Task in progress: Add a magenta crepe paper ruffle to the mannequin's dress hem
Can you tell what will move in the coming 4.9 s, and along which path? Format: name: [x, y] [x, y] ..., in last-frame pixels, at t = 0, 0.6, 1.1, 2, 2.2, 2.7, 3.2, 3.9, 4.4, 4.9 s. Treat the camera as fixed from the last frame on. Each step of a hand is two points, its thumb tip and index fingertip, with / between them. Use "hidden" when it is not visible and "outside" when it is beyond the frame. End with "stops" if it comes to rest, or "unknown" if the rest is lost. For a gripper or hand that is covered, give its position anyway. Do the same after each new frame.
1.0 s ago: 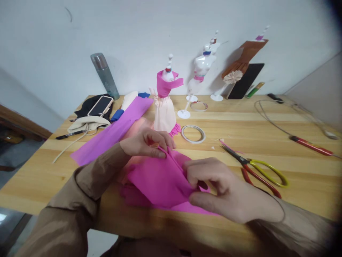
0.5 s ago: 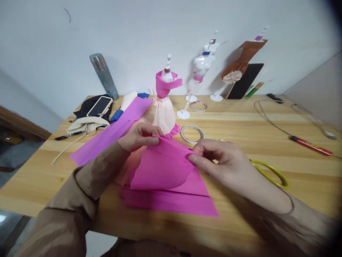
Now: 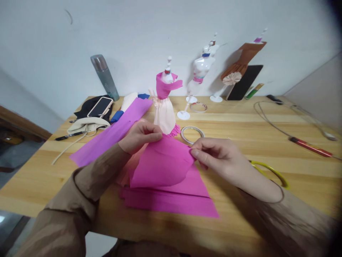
magenta crepe paper sheet: [167, 178] [168, 178] [169, 171] [168, 169] [166, 169] [167, 171] [169, 170] [170, 173] stops
scissors with red and yellow handles: [258, 169] [258, 169] [258, 169] [258, 169] [258, 169] [254, 168] [264, 176] [236, 157] [225, 144] [222, 145]
left hand: [165, 135]/[158, 143] [163, 137]/[157, 137] [150, 123]/[140, 127] [150, 133]/[151, 132] [149, 135]/[150, 133] [151, 137]/[150, 135] [137, 131]/[134, 133] [140, 133]/[137, 134] [142, 115]/[151, 130] [156, 134]/[151, 139]
right hand: [190, 151]/[194, 161] [192, 150]/[190, 154] [194, 145]/[200, 149] [206, 134]/[204, 142] [226, 139]/[225, 142] [256, 179]/[250, 164] [264, 184]/[256, 162] [201, 165]/[205, 147] [200, 154]/[200, 141] [199, 154]/[200, 142]

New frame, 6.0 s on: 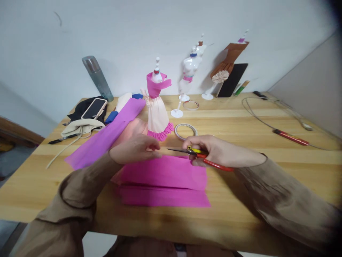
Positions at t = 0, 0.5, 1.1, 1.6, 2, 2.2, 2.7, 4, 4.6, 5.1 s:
magenta crepe paper sheet: [164, 181] [164, 182] [163, 180] [164, 180] [164, 180] [164, 179] [164, 179] [164, 178] [163, 173] [164, 171]
scissors with red and yellow handles: [199, 156] [200, 151] [229, 165] [225, 160] [221, 160] [221, 161] [226, 167] [218, 166] stops
left hand: [161, 154]/[160, 153] [176, 156]/[167, 161] [173, 152]/[164, 156] [172, 153]/[164, 156] [173, 154]/[164, 158] [174, 155]/[166, 160] [173, 152]/[162, 156] [170, 151]/[157, 153] [157, 146]/[149, 149] [146, 140]/[138, 142]
right hand: [190, 164]/[186, 155] [189, 160]/[185, 148] [226, 170]/[212, 146] [223, 164]/[213, 143] [214, 163]/[210, 142] [214, 162]/[210, 145] [229, 171]/[209, 150] [182, 151]/[184, 153] [191, 142]/[193, 144] [192, 139]/[194, 141]

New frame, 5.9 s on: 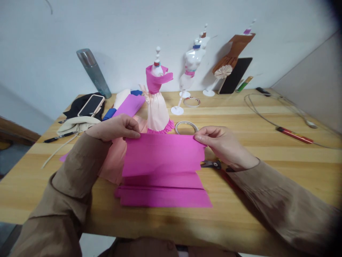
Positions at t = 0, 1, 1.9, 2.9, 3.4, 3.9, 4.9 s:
left hand: [140, 138]/[133, 139] [141, 138]/[136, 140] [139, 135]/[132, 138] [136, 133]/[135, 136] [133, 131]/[138, 132] [145, 134]/[134, 133] [186, 145]/[178, 139]
right hand: [193, 136]/[195, 139] [194, 134]/[198, 138] [195, 132]/[198, 135] [196, 132]/[199, 135] [195, 131]/[199, 133] [199, 130]/[200, 132] [192, 143]/[195, 143]

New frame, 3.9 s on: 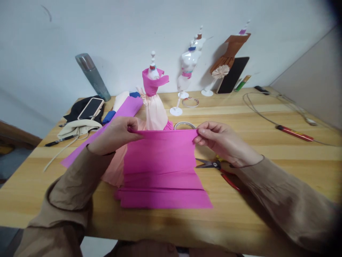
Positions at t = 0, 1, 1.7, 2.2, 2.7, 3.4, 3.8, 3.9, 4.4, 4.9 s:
magenta crepe paper sheet: [162, 169] [165, 179] [166, 181] [164, 180] [167, 178] stops
scissors with red and yellow handles: [219, 166] [219, 166] [219, 166] [222, 165] [234, 158] [222, 151] [218, 148] stops
left hand: [144, 136]/[133, 136] [184, 146]/[177, 140] [174, 148]/[162, 155] [178, 153]/[163, 155] [182, 157]/[169, 160] [184, 150]/[172, 158] [186, 153]/[165, 161] [187, 155]/[164, 161] [186, 156]/[161, 160] [190, 152]/[164, 159]
right hand: [197, 131]/[198, 132] [190, 144]/[193, 144] [193, 140]/[194, 138] [239, 172]/[220, 158] [243, 167]/[233, 147] [216, 161]/[212, 142] [214, 157]/[208, 138] [216, 155]/[208, 137] [219, 154]/[209, 137] [217, 155]/[210, 140]

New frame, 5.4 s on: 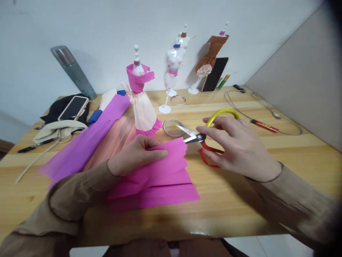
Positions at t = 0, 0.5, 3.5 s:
left hand: [173, 155]/[149, 160] [172, 158]/[147, 162] [177, 162]/[157, 170]
right hand: [203, 142]/[194, 129] [208, 136]/[196, 133] [196, 140]/[195, 133]

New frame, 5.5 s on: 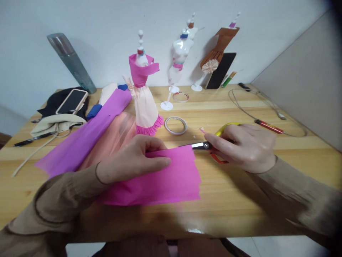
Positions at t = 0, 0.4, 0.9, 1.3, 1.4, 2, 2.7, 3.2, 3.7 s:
magenta crepe paper sheet: [158, 180] [155, 176] [152, 178] [149, 193] [154, 187] [162, 150] [147, 175] [148, 161] [134, 165]
scissors with red and yellow handles: [211, 146] [209, 142] [218, 160] [198, 187] [206, 175] [214, 151] [210, 155] [195, 137] [179, 149]
left hand: [172, 162]/[162, 166] [165, 155]/[155, 160] [160, 153]/[147, 155] [154, 172]/[145, 174] [158, 165]/[147, 167] [163, 129]/[153, 140] unknown
right hand: [209, 137]/[205, 137] [201, 143]/[201, 135] [203, 162]/[206, 157] [195, 184]/[193, 187] [196, 173]/[191, 170] [195, 159]/[201, 149] [185, 162]/[192, 150] [177, 143]/[182, 137] [167, 156]/[172, 151]

